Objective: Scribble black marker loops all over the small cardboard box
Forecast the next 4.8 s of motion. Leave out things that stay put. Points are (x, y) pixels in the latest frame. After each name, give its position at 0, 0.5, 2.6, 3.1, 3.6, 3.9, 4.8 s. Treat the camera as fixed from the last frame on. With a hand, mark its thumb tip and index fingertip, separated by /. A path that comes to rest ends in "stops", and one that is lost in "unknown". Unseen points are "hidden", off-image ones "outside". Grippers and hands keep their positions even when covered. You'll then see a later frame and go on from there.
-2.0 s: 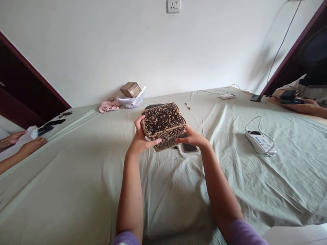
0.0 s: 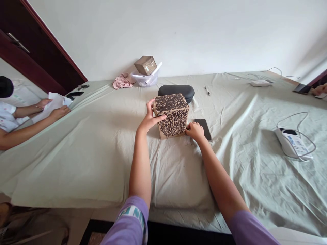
scribbled cardboard box: (172, 115) (170, 115) hidden hidden (164, 108) (168, 110) (170, 111)
black marker: (188, 129) (195, 124) (193, 130) stops
smartphone: (203, 129) (203, 129) (164, 130) (169, 127) (190, 116) (205, 119) (207, 129)
black marker cap: hidden (196, 114) hidden hidden hidden (187, 122) (187, 122)
right hand: (186, 130)/(187, 130) (193, 117)/(192, 118) (171, 120)/(154, 123) (174, 117)/(159, 120) (194, 106)/(182, 109) (207, 112)/(202, 114) (188, 127)/(191, 124)

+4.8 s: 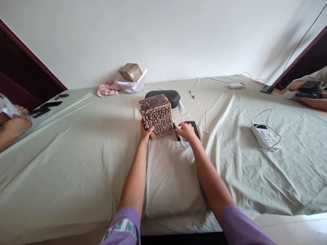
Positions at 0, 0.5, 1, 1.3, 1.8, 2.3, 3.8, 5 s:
scribbled cardboard box: (157, 116) (151, 114) (158, 106) (166, 97) (161, 105) (130, 90) (123, 83) (112, 78)
black marker: (177, 132) (177, 127) (168, 135) stops
smartphone: (192, 130) (192, 130) (192, 130) (192, 130) (192, 130) (189, 128) (223, 138) (221, 137)
black marker cap: (175, 126) (175, 122) (164, 130) stops
left hand: (154, 126)/(146, 117) (147, 123)/(143, 117) unknown
right hand: (177, 130)/(179, 127) (178, 127)/(176, 125) (164, 133)/(169, 118) (177, 124)/(180, 102) (189, 118)/(198, 95) (185, 138)/(192, 122) (217, 139)/(232, 137) (215, 137)/(228, 136)

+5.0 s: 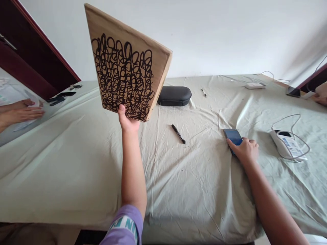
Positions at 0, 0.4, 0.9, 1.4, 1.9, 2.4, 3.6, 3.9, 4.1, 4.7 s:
scribbled cardboard box: (126, 68) (141, 68) (130, 67) (132, 67) (131, 68) (129, 66) (171, 76) (167, 98) (172, 101) (167, 117)
smartphone: (235, 141) (228, 139) (229, 138) (228, 139) (225, 138) (212, 132) (211, 126) stops
left hand: (122, 105)/(131, 92) (127, 103)/(136, 91) (119, 104)/(131, 94) (120, 103)/(132, 95) (120, 104)/(132, 92) (118, 103)/(131, 92) (160, 110)/(160, 101) (143, 113)/(130, 87) (145, 125)/(133, 92) (142, 133)/(128, 89)
right hand: (228, 140)/(242, 140) (220, 139)/(236, 137) (221, 138)/(237, 136) (227, 138)/(234, 135) (219, 140)/(231, 133) (207, 134)/(219, 124) (179, 120)/(199, 93) (197, 125)/(215, 81) (205, 129)/(221, 77) (213, 114)/(224, 79)

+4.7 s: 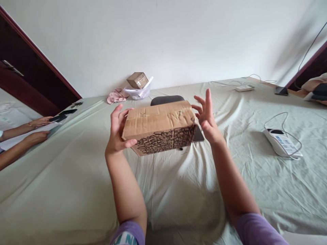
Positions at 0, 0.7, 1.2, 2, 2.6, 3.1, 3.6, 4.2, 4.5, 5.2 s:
scribbled cardboard box: (159, 127) (146, 103) (148, 92) (160, 142) (149, 86) (163, 104) (158, 119) (160, 120) (166, 120) hidden
black marker: (181, 148) (178, 131) (180, 129) (180, 133) (192, 117) (187, 119) (183, 128) (183, 122) (182, 130) (176, 137)
black marker cap: hidden (174, 124) (176, 121) (172, 133) (189, 109) (183, 112) (178, 126) (178, 134) hidden hidden
left hand: (137, 144)/(122, 106) (131, 124)/(110, 109) (120, 115)/(116, 105) (159, 142)/(156, 113) (134, 116)/(119, 101) (160, 133)/(134, 105) (158, 134)/(141, 122) (151, 131)/(146, 122) (160, 133)/(157, 124) unknown
right hand: (199, 121)/(206, 90) (178, 131)/(177, 133) (178, 127)/(179, 128) (178, 138)/(176, 136) (189, 118)/(189, 116) (186, 118)/(183, 121) (182, 130)/(180, 129) (180, 127)/(179, 122) (169, 126)/(171, 129) (165, 135)/(168, 137)

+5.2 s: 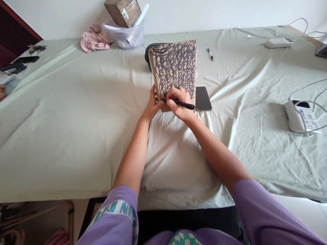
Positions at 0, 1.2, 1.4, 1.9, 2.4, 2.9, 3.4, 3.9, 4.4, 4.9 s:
scribbled cardboard box: hidden (156, 71) (157, 60) stops
black marker: (179, 103) (197, 90) (198, 84) (227, 81) (205, 81) (200, 88) (194, 90) (190, 99) (193, 83) (204, 80)
black marker cap: hidden (188, 82) (181, 73) (159, 64) (167, 71) (169, 76) (169, 81) (170, 87) (168, 80) (187, 79)
right hand: (165, 98)/(169, 101) (188, 87)/(191, 82) (182, 81)/(186, 74) (212, 63)/(194, 61) (197, 60)/(193, 76) (190, 70)/(188, 79) (185, 71)/(189, 99) (182, 82)/(180, 104) (180, 64)/(188, 95) (190, 72)/(198, 79)

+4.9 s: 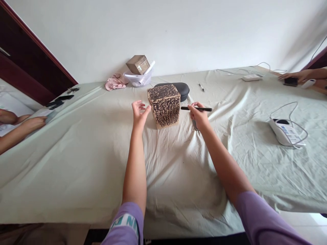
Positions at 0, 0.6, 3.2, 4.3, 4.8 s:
scribbled cardboard box: (165, 105) (167, 105) (269, 118) (174, 143) (184, 88)
black marker: (196, 109) (190, 125) stops
black marker cap: (184, 108) (180, 120) hidden hidden hidden
left hand: (151, 106)/(141, 102) (167, 123)/(155, 108) (178, 122)/(188, 105) unknown
right hand: (186, 104)/(192, 108) (181, 124)/(181, 115) unknown

